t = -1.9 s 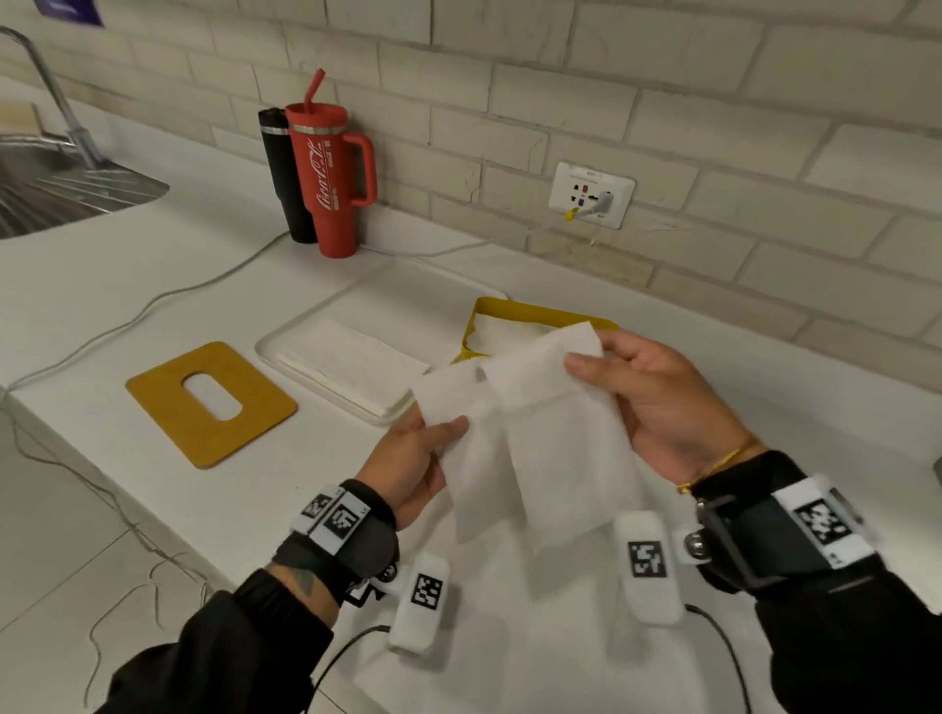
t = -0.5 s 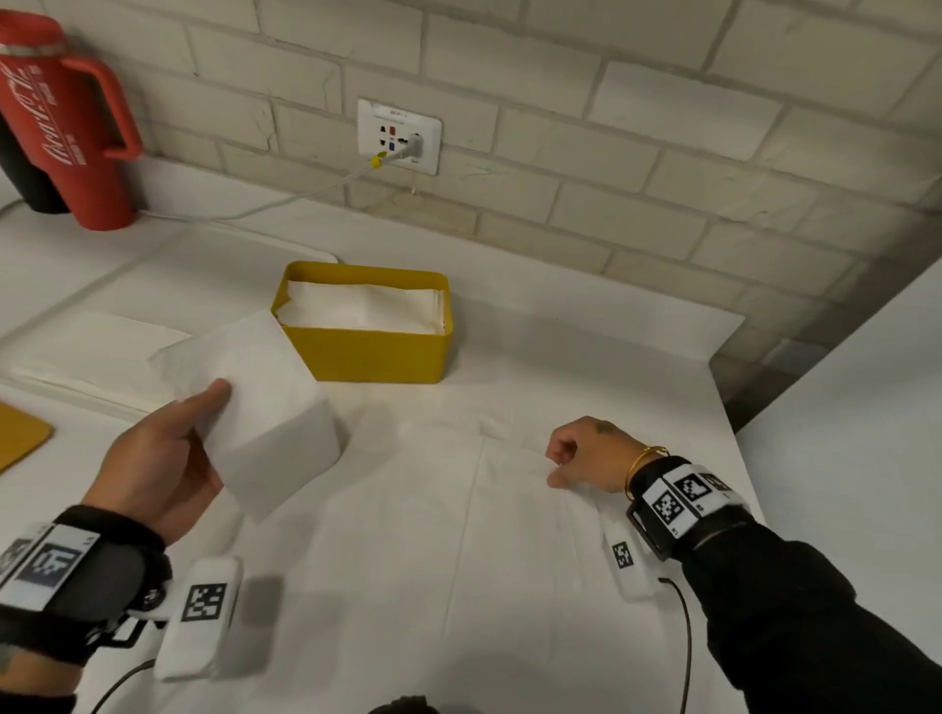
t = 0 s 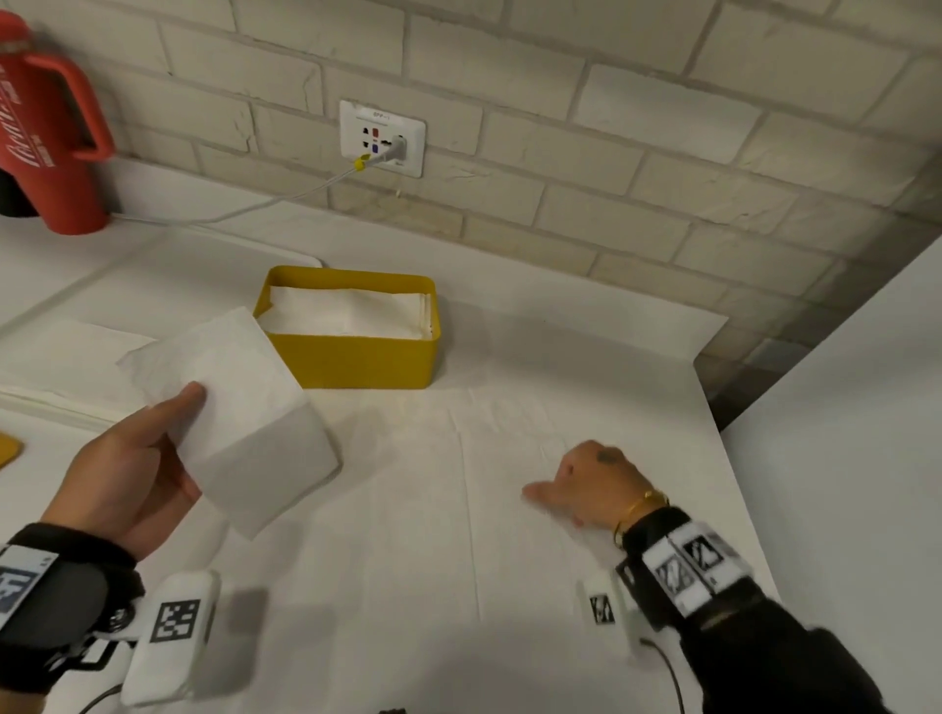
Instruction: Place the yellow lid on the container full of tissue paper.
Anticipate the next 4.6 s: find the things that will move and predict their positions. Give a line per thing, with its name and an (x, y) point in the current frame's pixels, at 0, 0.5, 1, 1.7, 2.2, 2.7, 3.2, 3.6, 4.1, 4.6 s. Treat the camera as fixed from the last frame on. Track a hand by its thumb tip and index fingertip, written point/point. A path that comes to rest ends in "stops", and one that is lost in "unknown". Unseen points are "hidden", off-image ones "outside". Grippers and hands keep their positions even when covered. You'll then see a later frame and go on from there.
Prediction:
bunch of folded white tissues: (240, 417) (280, 401) (290, 408) (288, 410) (296, 441) (336, 430) (310, 400) (318, 406) (326, 409) (337, 412)
white tissue sheet: (523, 523) (521, 520) (504, 527) (463, 529) (321, 391) (336, 431) hidden hidden hidden hidden
white tissue sheet: hidden hidden hidden hidden hidden hidden (528, 480) (528, 480) (528, 480) (526, 504)
left hand: (196, 385)/(218, 371) (238, 365)/(261, 358) (255, 370)/(274, 349) (262, 370)/(285, 354) (291, 349)/(330, 349) (317, 369)/(352, 363) (289, 355)/(314, 334) (295, 357)/(317, 334) (301, 362)/(321, 338) (310, 367)/(341, 354)
right hand: (522, 493)/(561, 492) (549, 503)/(556, 499) (522, 500)/(535, 457) (477, 518)/(500, 509) (373, 340)/(368, 340) (379, 387)/(375, 398) (537, 497)/(561, 476) (548, 464)/(569, 446) (555, 468)/(567, 442) (499, 547)/(511, 518)

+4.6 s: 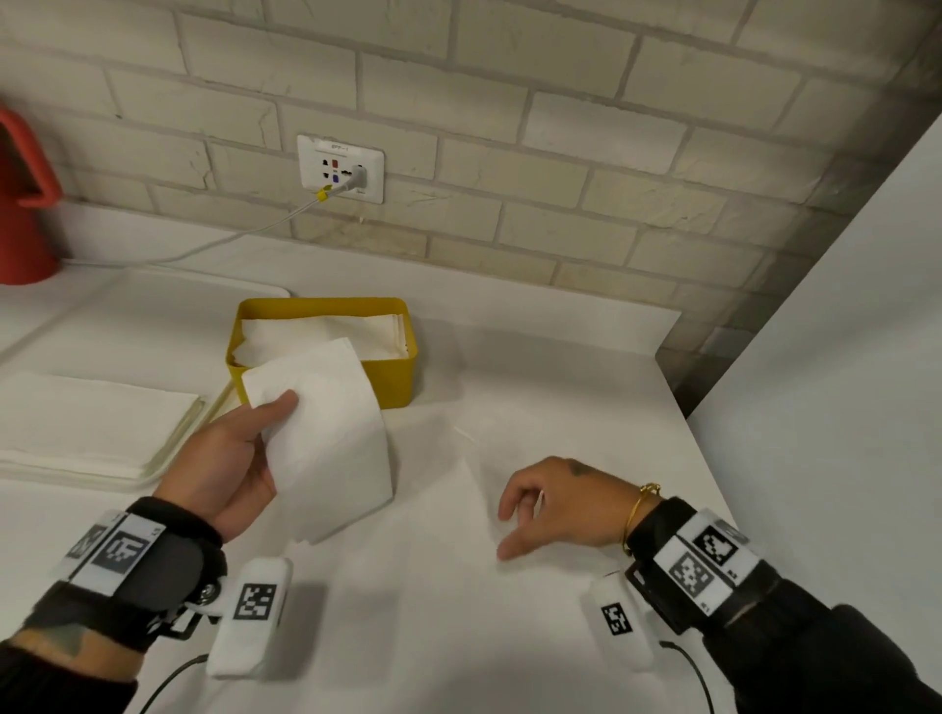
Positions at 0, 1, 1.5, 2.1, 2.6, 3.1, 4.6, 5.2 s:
bunch of folded white tissues: (325, 437) (305, 454) (342, 449) (350, 422) (337, 436) (329, 443) (257, 422) (280, 303)
white tissue sheet: (515, 508) (497, 491) (391, 441) hidden hidden hidden hidden hidden
white tissue sheet: hidden hidden hidden (531, 459) (537, 447) (498, 499) (306, 430) hidden
left hand: (295, 395)/(325, 380) (294, 403)/(315, 390) (296, 361)/(348, 365) (325, 387)/(345, 369) (304, 398)/(320, 382) (299, 404)/(317, 387) (271, 362)/(302, 358) (229, 307)/(224, 324)
right hand: (495, 549)/(504, 521) (481, 466)/(474, 446) (405, 390)/(396, 397) (529, 411)/(535, 413) (540, 444)/(549, 432) (480, 459)/(497, 467) (318, 398)/(363, 366) (383, 316)/(407, 296)

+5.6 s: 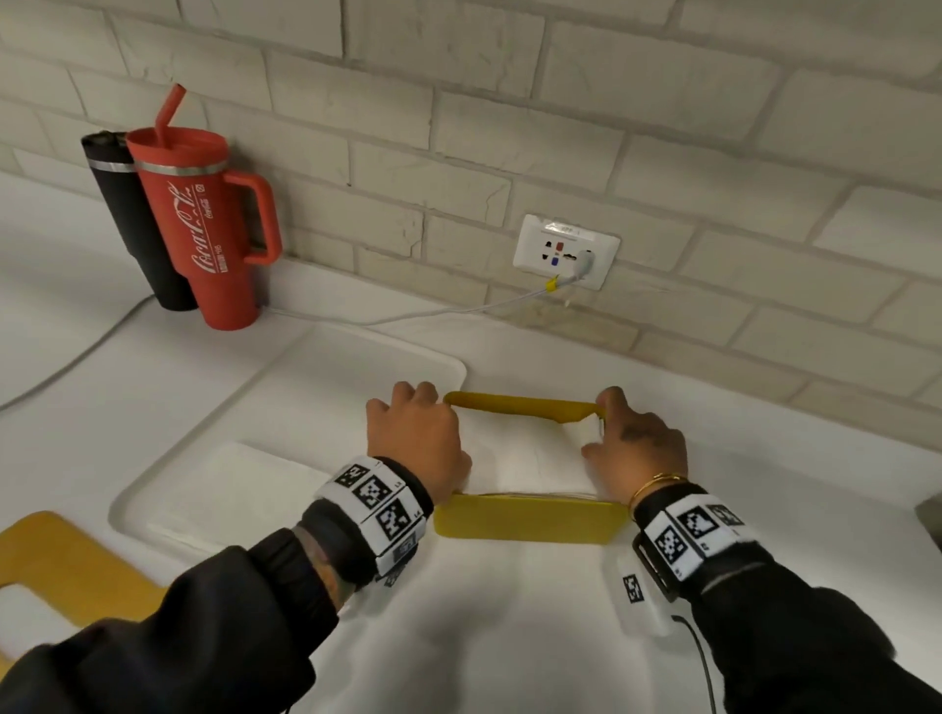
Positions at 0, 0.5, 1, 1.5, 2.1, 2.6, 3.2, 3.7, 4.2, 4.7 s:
yellow slotted lid: (52, 589) (52, 589) (52, 589) (52, 589) (52, 589) (52, 589) (52, 589) (55, 630) (59, 644) (290, 492)
bunch of folded white tissues: (524, 456) (495, 468) (495, 468) (495, 468) (495, 468) hidden hidden hidden hidden hidden
stack of white tissues: (243, 501) (243, 501) (243, 501) (296, 517) (491, 405) (528, 449) (540, 440) stops
left hand: (455, 454)/(443, 442) (312, 397)/(299, 384) (245, 497)/(205, 454) (248, 516)/(216, 480) (411, 396)/(382, 337) (449, 446)/(465, 403) (422, 462)/(409, 431) outside outside (139, 648)/(202, 412)
right hand: (596, 440)/(602, 405) (477, 380)/(490, 361) (310, 523)/(352, 464) (316, 530)/(353, 471) (556, 403)/(591, 358) (592, 453)/(598, 408) (540, 479)/(559, 473) outside/(115, 610) outside/(110, 627) (363, 636)/(358, 455)

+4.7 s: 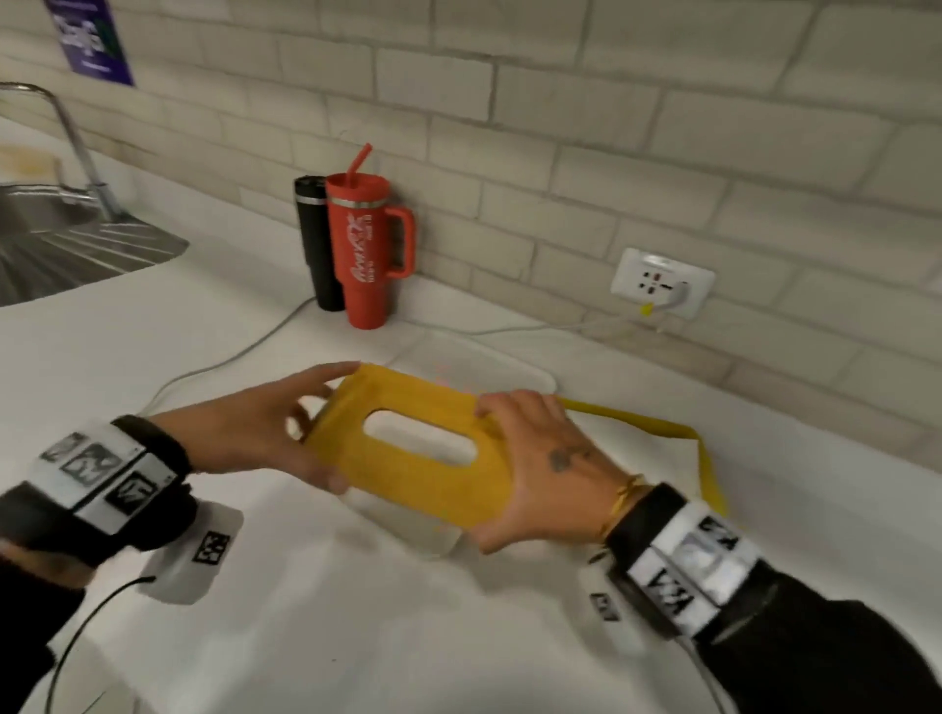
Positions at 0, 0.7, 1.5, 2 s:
yellow slotted lid: (417, 445) (687, 433) (696, 413) (686, 401)
left hand: (342, 499)/(373, 370) (579, 499)/(555, 424) (570, 474)/(603, 398) (592, 460)/(629, 393)
right hand: (468, 549)/(473, 420) (704, 529)/(662, 419) (700, 518)/(683, 407) (702, 504)/(690, 413)

